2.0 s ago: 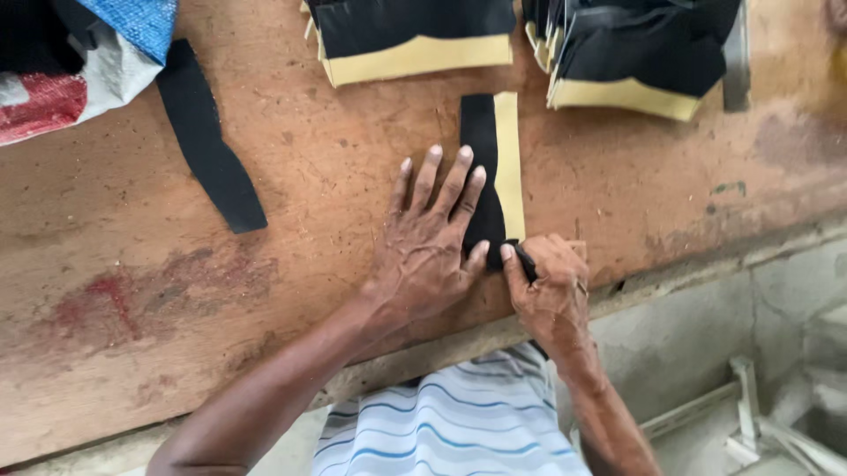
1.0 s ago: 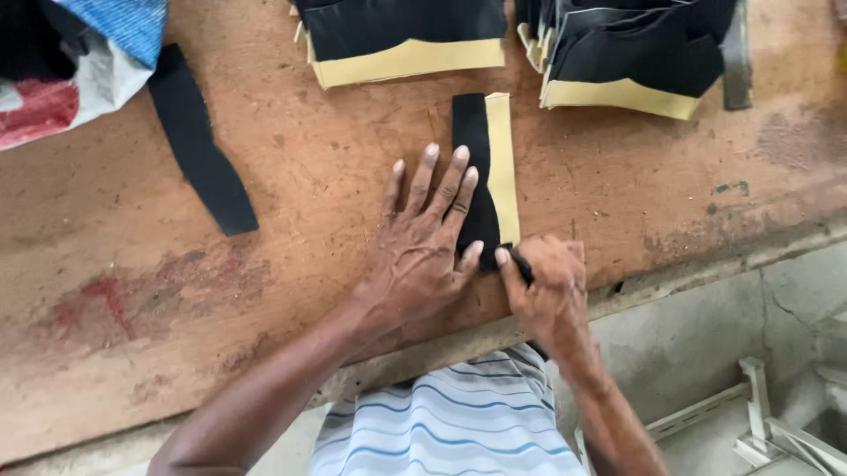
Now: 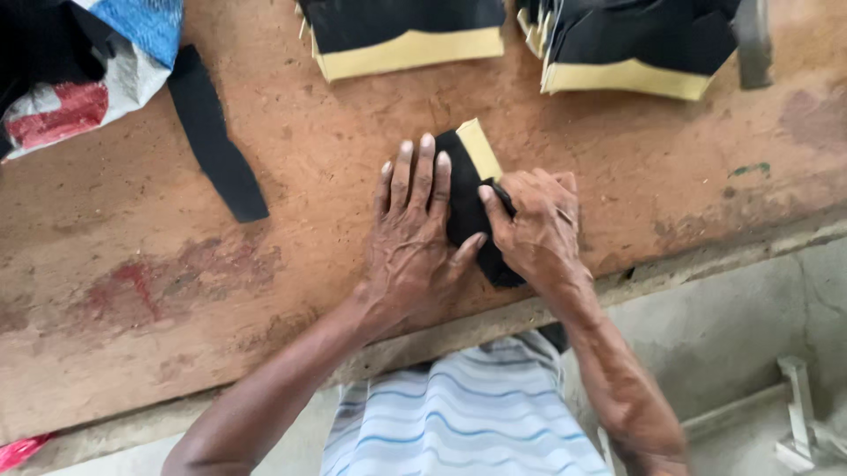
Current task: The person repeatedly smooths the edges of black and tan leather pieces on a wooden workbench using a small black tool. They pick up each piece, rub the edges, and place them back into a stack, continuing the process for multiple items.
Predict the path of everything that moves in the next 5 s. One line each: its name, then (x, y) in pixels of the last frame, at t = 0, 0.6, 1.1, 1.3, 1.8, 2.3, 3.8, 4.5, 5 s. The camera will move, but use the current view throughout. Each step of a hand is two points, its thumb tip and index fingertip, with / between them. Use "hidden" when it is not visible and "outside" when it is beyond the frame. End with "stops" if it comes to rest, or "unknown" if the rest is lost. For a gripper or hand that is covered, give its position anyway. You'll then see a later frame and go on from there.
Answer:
small black rubbing tool: (502, 197) (518, 218) (506, 197) (481, 139) (500, 189) (541, 250) (510, 185) (519, 171) (581, 174)
narrow black and tan leather piece: (475, 201) (478, 200) (472, 202) (475, 206) (474, 206) (480, 200) (481, 215) (484, 216) (443, 14)
left hand: (482, 236)/(438, 151) (486, 241)/(442, 154) (484, 242)/(438, 155) (486, 237)/(440, 150) (483, 236)/(438, 150) (477, 227)/(446, 191) (461, 209)/(456, 173) (469, 206)/(465, 168) (402, 61)/outside
right hand: (483, 200)/(505, 212) (501, 222)/(518, 226) (476, 177)/(493, 181) (460, 140)/(473, 145) (484, 187)/(502, 191) (520, 251)/(534, 246) (494, 178)/(514, 197) (502, 160)/(523, 171) (560, 165)/(577, 183)

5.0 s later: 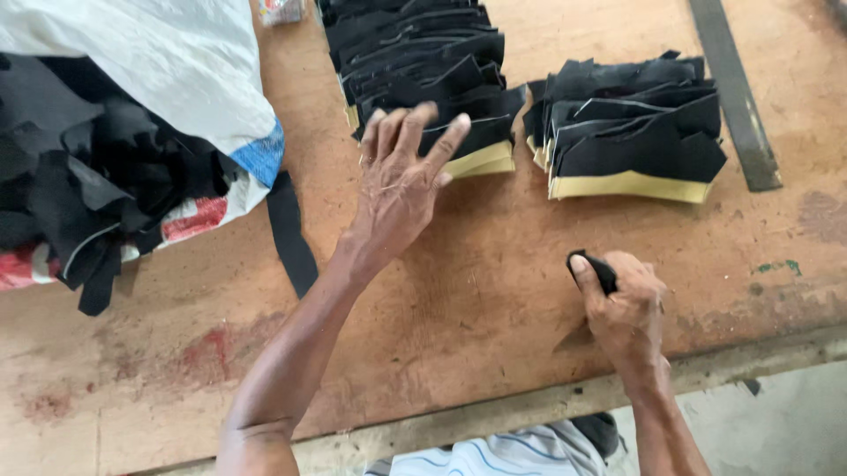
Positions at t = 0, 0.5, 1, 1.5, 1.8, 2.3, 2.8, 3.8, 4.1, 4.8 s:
small black rubbing tool: (597, 270) (605, 276) (602, 281) (616, 280) (594, 289) (578, 286) (574, 290) (533, 316) (532, 296) (546, 360)
narrow black and tan leather piece: (463, 151) (439, 146) stops
wide black and tan leather piece: (635, 165) (635, 165) (635, 165) (624, 198) (660, 211) (670, 208) (701, 206) (496, 259) (497, 253) (503, 261)
stack of black and tan leather pieces: (625, 126) (625, 126) (625, 126) (631, 150) (636, 165) stops
left hand: (434, 182)/(457, 135) (459, 149)/(476, 103) (600, 179)/(631, 146) (631, 186)/(618, 80) (604, 218)/(670, 186) (633, 199)/(680, 173) (664, 204)/(647, 201) (499, 325)/(480, 254) (502, 327)/(483, 254) (503, 331)/(483, 256)
right hand: (576, 262)/(595, 279) (583, 267)/(597, 280) (583, 269)/(597, 287) (596, 266)/(607, 285) (571, 278)/(590, 294) (562, 275)/(574, 281) (560, 283)/(572, 280) (510, 297)/(527, 307) (522, 301)/(536, 315) (531, 347)/(546, 359)

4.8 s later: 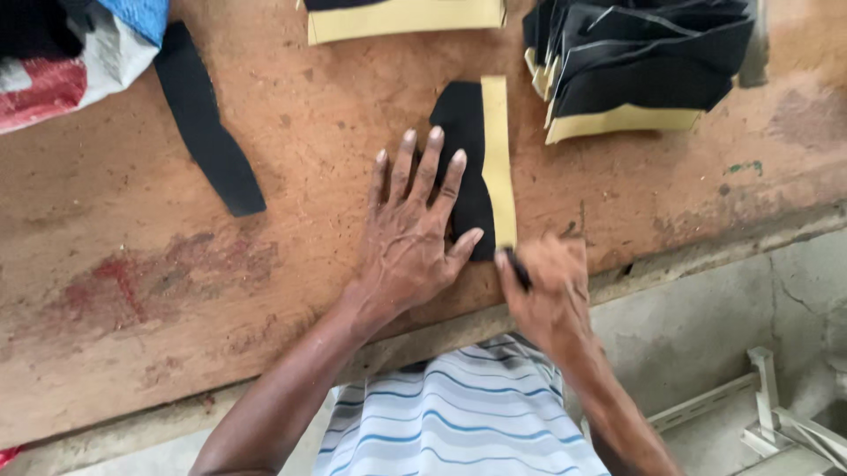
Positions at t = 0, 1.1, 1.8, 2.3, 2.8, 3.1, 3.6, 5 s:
small black rubbing tool: (517, 267) (494, 190) (552, 289) (520, 274) (491, 211) (490, 198) (487, 189) (519, 261)
wide black and tan leather piece: (479, 161) (468, 154) (471, 174) (468, 211) (462, 207) (463, 208) (462, 204) (489, 200)
left hand: (476, 240)/(457, 156) (479, 244)/(456, 162) (474, 245)/(451, 160) (478, 260)/(441, 171) (474, 263)/(441, 173) (478, 264)/(443, 174) (479, 266)/(442, 175) (445, 201)/(440, 147)
right hand: (502, 255)/(517, 266) (478, 186)/(496, 205) (533, 290)/(548, 294) (496, 258)/(513, 266) (474, 209)/(490, 219) (469, 189)/(486, 197) (468, 172)/(476, 177) (491, 265)/(503, 263)

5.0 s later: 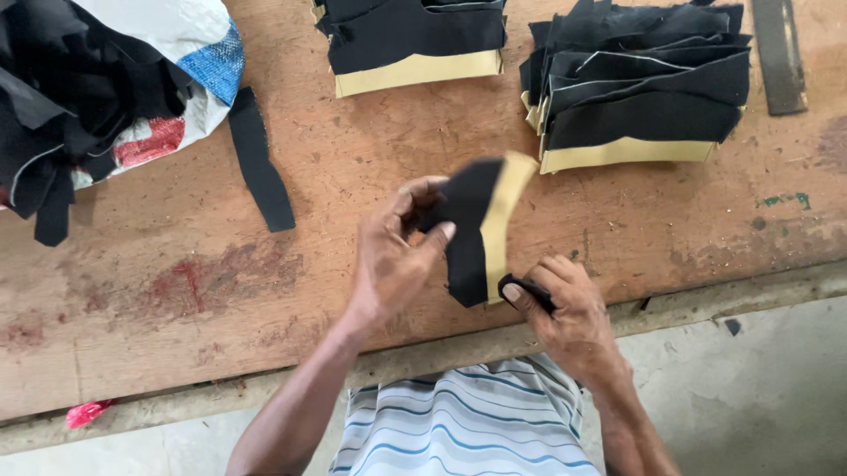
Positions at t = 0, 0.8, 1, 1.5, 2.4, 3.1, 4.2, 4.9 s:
small black rubbing tool: (531, 291) (577, 240) (572, 241) (590, 240) (572, 245) (537, 263) (540, 245) (540, 288)
wide black and tan leather piece: (480, 227) (451, 44) (428, 55) stops
black and tan leather piece: (635, 132) (635, 132) (635, 132) (657, 128) (601, 145) (484, 196) (496, 187) (495, 242)
left hand: (453, 230)/(448, 181) (413, 70)/outside (428, 79)/outside (584, 136)/(616, 88) (561, 186)/(556, 150) (499, 260)/(463, 181) (506, 262)/(497, 205) (498, 284)/(482, 204)
right hand: (501, 293)/(516, 293) (552, 229)/(572, 246) (554, 232)/(570, 245) (564, 230)/(576, 241) (549, 235)/(565, 235) (515, 252)/(533, 256) (515, 231)/(533, 241) (514, 273)/(533, 281)

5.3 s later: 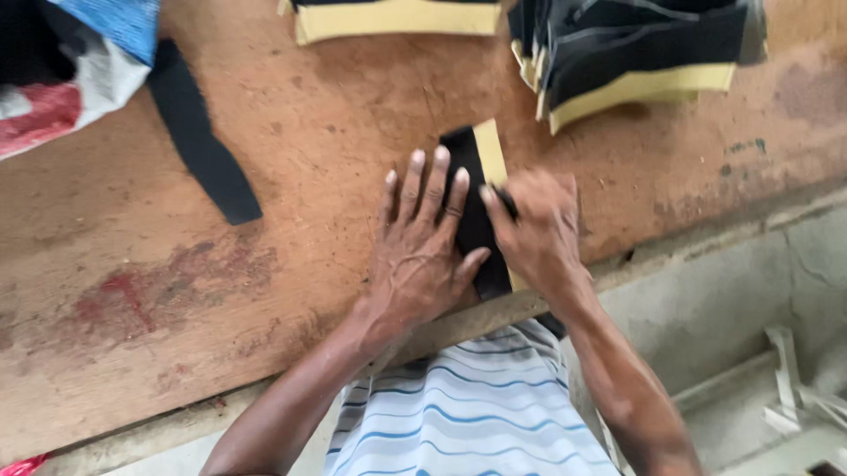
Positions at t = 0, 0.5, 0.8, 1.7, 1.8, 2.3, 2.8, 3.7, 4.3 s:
small black rubbing tool: (504, 201) (515, 230) (507, 206) (517, 284) (516, 283) (506, 172) (519, 193) (548, 209) (575, 197)
black and tan leather piece: (479, 205) (483, 205) (482, 202) (482, 209) (481, 209) (481, 211) (485, 212) outside outside
left hand: (485, 258)/(462, 174) (489, 256)/(463, 173) (487, 255)/(461, 173) (485, 253)/(438, 162) (484, 251)/(427, 156) (474, 248)/(441, 154) (467, 244)/(443, 159) (389, 39)/outside (483, 3)/outside
right hand: (489, 208)/(507, 214) (487, 197)/(502, 203) (488, 182)/(503, 194) (501, 274)/(521, 293) (501, 277)/(524, 291) (489, 169)/(510, 187) (500, 188)/(519, 199) (527, 199)/(546, 216) (555, 187)/(567, 200)

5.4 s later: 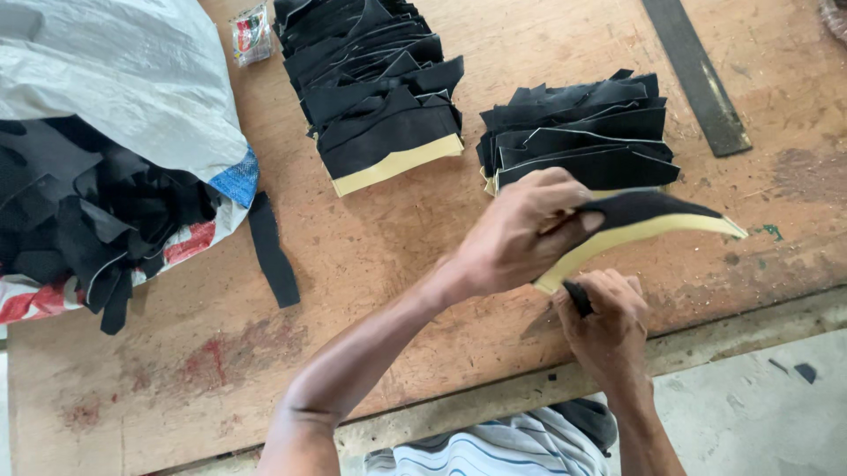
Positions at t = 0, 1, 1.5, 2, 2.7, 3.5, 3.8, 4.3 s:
small black rubbing tool: (578, 297) (499, 276) (520, 312) (549, 357) (511, 306) (503, 303) (509, 309) (540, 267)
black and tan leather piece: (635, 222) (468, 242) (476, 252) (475, 252) (479, 290) (478, 292) stops
left hand: (594, 220)/(597, 210) (482, 326)/(456, 261) (487, 328)/(446, 254) (479, 320)/(444, 250) (484, 340)/(454, 249) (487, 344)/(455, 250) (488, 344)/(455, 250) (472, 343)/(436, 253)
right hand: (557, 289)/(570, 292) (480, 276)/(500, 285) (493, 291)/(508, 294) (528, 353)/(548, 364) (492, 300)/(514, 305) (494, 311)/(513, 316) (498, 313)/(519, 318) (518, 263)/(542, 273)

